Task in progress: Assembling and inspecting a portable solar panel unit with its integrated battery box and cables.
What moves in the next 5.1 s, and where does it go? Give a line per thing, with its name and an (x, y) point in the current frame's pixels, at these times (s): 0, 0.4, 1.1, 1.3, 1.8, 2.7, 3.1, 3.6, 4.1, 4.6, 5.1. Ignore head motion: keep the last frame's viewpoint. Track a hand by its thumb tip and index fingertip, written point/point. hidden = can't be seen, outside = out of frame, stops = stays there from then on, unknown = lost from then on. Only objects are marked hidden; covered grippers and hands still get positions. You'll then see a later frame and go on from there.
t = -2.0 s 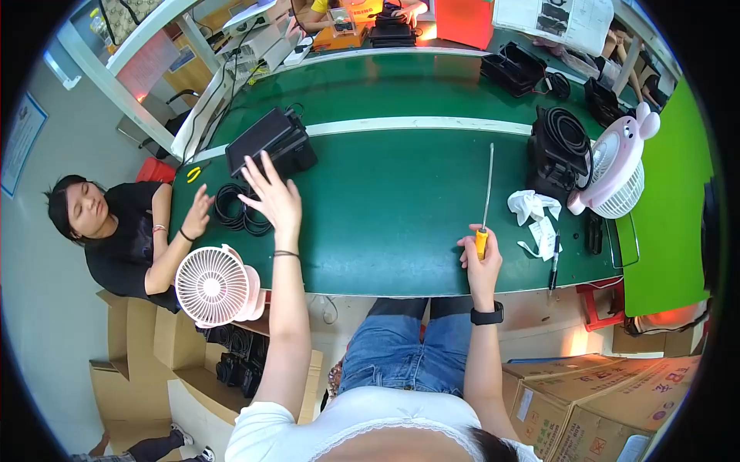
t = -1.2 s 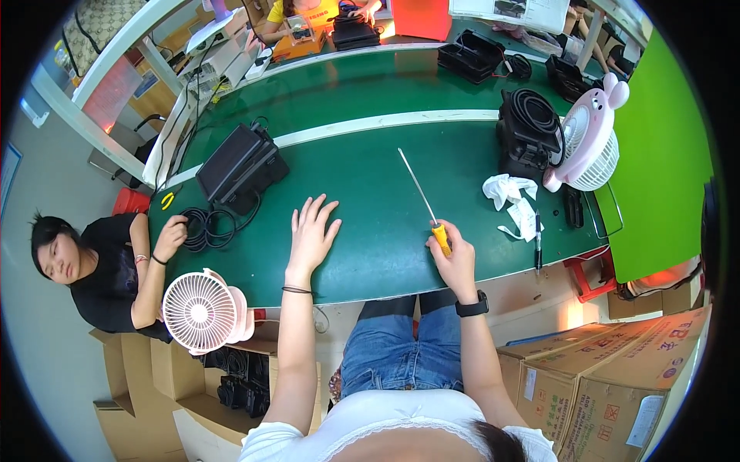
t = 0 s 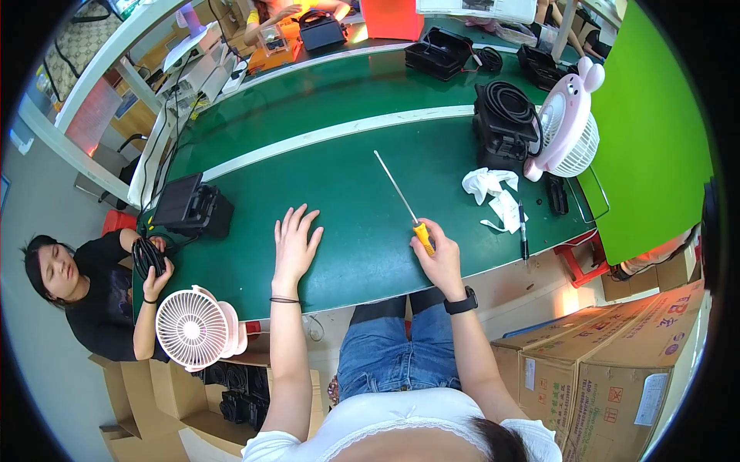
yellow-handled screwdriver: (415, 221) (415, 220) (417, 219) (417, 219) hidden hidden (416, 218) (416, 218) (418, 219) (434, 214) (453, 226)
left hand: (319, 229)/(315, 211) (318, 227)/(321, 221) (319, 227)/(322, 222) (321, 228)/(324, 224) (321, 228)/(324, 224) (324, 228)/(327, 225) (323, 228)/(327, 225) (323, 229)/(327, 225) (323, 229)/(326, 226) (323, 212)/(325, 206) (302, 113)/(287, 107)

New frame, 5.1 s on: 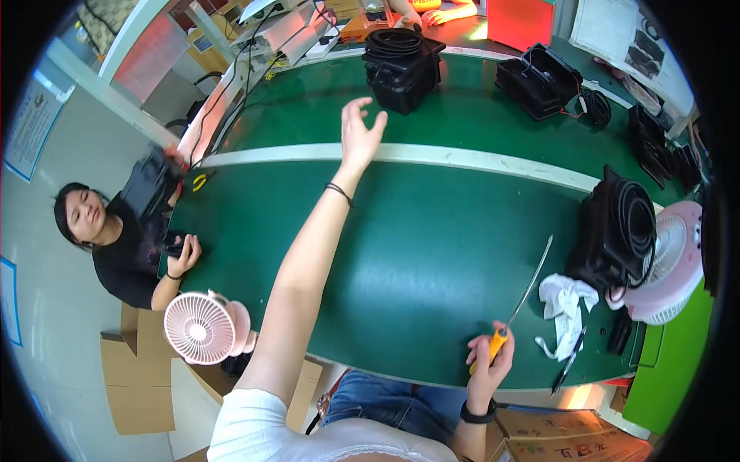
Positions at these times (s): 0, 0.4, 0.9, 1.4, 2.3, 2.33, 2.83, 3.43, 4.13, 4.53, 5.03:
yellow-handled screwdriver: (506, 327) (495, 323) (511, 316) (518, 350) (489, 325) (488, 321) (472, 354) (475, 357) (476, 354) stops
black solar panel battery box: (404, 76) (398, 83) (361, 272) (406, 340) (379, 333) (379, 332) (373, 327) (396, 313) stops
coiled black cable: (395, 43) (390, 50) (338, 267) (387, 320) stops
left hand: (386, 116)/(370, 103) (390, 90)/(393, 94) (404, 279)/(391, 281) (420, 420)/(421, 422) (350, 328)/(330, 317) (351, 330)/(331, 319) (344, 271)/(331, 251) (311, 302)/(306, 295) (297, 338)/(288, 299) (387, 364)/(384, 342) (402, 396)/(422, 358)
right hand: (484, 338)/(495, 321) (475, 338)/(486, 320) (493, 326)/(501, 303) (498, 357)/(507, 336) (440, 339)/(476, 320) (435, 338)/(477, 317) (428, 369)/(463, 346) (436, 362)/(462, 348) stops

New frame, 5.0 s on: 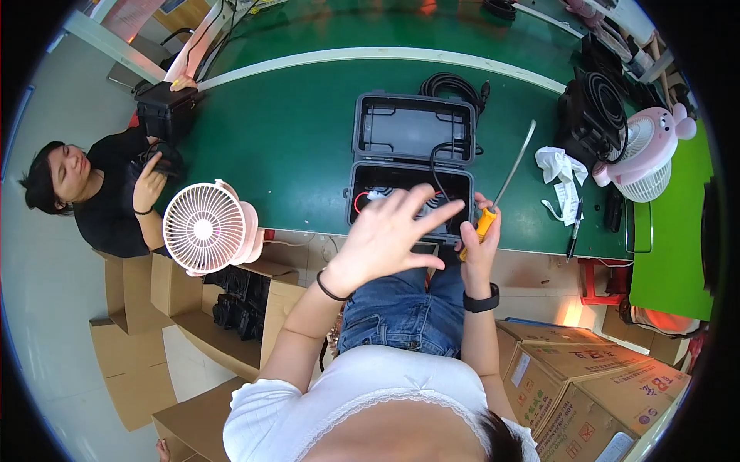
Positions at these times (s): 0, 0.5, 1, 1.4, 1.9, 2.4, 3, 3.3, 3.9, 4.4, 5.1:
yellow-handled screwdriver: (494, 207) (473, 94) (516, 100) (517, 105) (514, 127) (509, 126) (506, 141) (517, 167) (522, 171) (521, 182) (530, 178)
black solar panel battery box: (413, 173) (410, 173) (411, 164) (414, 170) (407, 163) (408, 169) (401, 159) (403, 166) stops
left hand: (437, 257)/(456, 200) (427, 234)/(439, 211) (432, 235)/(433, 212) (434, 234)/(437, 210) (430, 234)/(433, 210) (429, 235)/(433, 211) (432, 229)/(432, 205) (398, 227)/(394, 199) (386, 226)/(361, 219) (392, 216)/(354, 199) (382, 222)/(364, 213)
right hand: (464, 219)/(481, 203) (454, 112)/(461, 102) (477, 121)/(493, 111) (482, 113)/(496, 111) (467, 138)/(485, 132) (474, 130)/(488, 122) (464, 140)/(481, 140) (471, 157)/(493, 159) (479, 162)/(498, 164) (488, 183)/(501, 184) (482, 170)/(505, 173)

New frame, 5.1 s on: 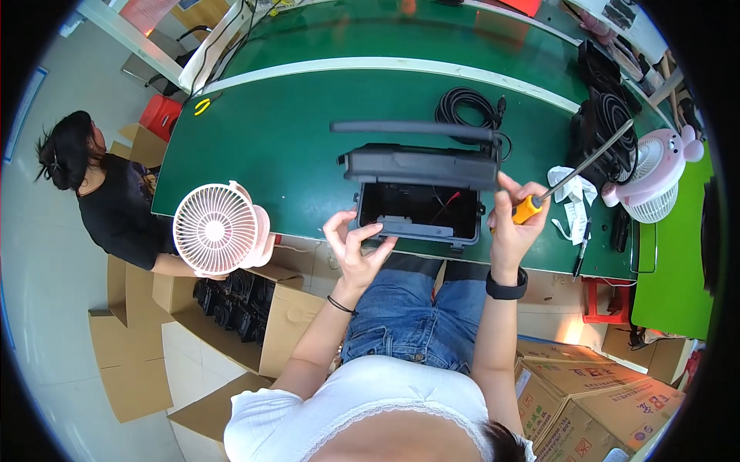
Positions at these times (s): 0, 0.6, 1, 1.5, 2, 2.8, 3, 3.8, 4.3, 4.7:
yellow-handled screwdriver: (541, 198) (545, 192) (529, 190) (523, 184) (503, 206) (504, 161) (506, 160) (498, 142) stops
black solar panel battery box: (421, 185) (419, 187) (418, 170) (415, 168) (416, 163) (422, 152) (424, 149) (425, 149) (423, 139) (422, 137)
left hand: (393, 234)/(377, 224) (397, 236)/(368, 229) (398, 207)/(359, 197) (393, 200)/(369, 182) (392, 192)/(367, 179) (395, 170)/(374, 150) (383, 149)/(376, 144) (380, 147)/(376, 145) (383, 133)/(359, 106) (386, 136)/(359, 108)
right hand: (496, 188)/(518, 191) (497, 184)/(523, 186) (479, 191)/(505, 192) (480, 183)/(503, 186) (468, 210)/(483, 211) (463, 167)/(485, 163) (461, 169)/(490, 164) (467, 141)/(486, 148) (467, 149)/(484, 137) (464, 146)/(484, 151)

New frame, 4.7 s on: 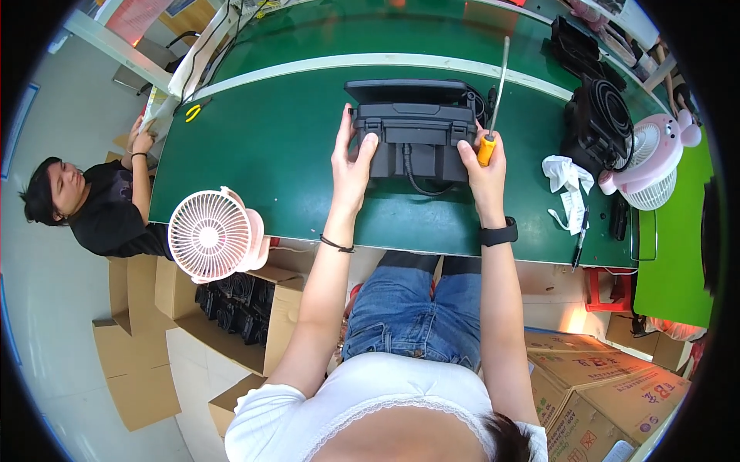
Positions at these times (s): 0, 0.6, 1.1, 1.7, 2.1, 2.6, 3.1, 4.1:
yellow-handled screwdriver: (491, 132) (503, 139) (461, 223) (457, 213) (450, 214) (453, 210) (448, 223) (432, 222)
black solar panel battery box: (413, 133) (410, 128) (404, 126) (397, 122) (396, 120) (396, 119) (401, 122) (402, 122)
left hand: (375, 134)/(348, 106) (430, 138)/(432, 93) (394, 104)/(398, 97) (376, 96)/(386, 94) (378, 100)/(385, 94) (382, 100)/(384, 95) (385, 103)/(391, 98) (384, 104)/(389, 97)
right hand: (456, 140)/(477, 144) (484, 139)/(485, 142) (463, 241)/(468, 214) (461, 231)/(460, 203) (455, 230)/(455, 203) (459, 226)/(458, 202) (451, 235)/(441, 210) (433, 239)/(438, 210)

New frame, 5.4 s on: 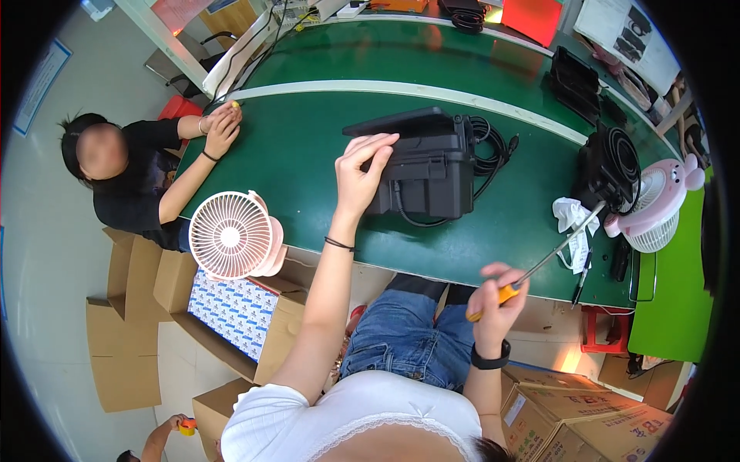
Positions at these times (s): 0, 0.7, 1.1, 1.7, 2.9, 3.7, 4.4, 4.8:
yellow-handled screwdriver: (519, 282) (513, 252) (512, 249) (485, 261) (510, 237) (499, 236) stops
black solar panel battery box: (414, 165) (407, 222) (406, 222) (378, 223) (362, 201) (365, 176) (286, 112) (284, 117)
left hand: (393, 147)/(395, 137) (386, 253)/(372, 250) (353, 218)/(332, 189) (316, 190)/(337, 166) (285, 188)/(300, 166) (375, 200)/(365, 176) (288, 125)/(280, 105) (440, 162)/(446, 144)
right hand: (482, 281)/(497, 278) (480, 246)/(496, 249) (476, 246)/(496, 248) (429, 280)/(467, 264) (491, 241)/(495, 233) (481, 241)/(486, 231) stops

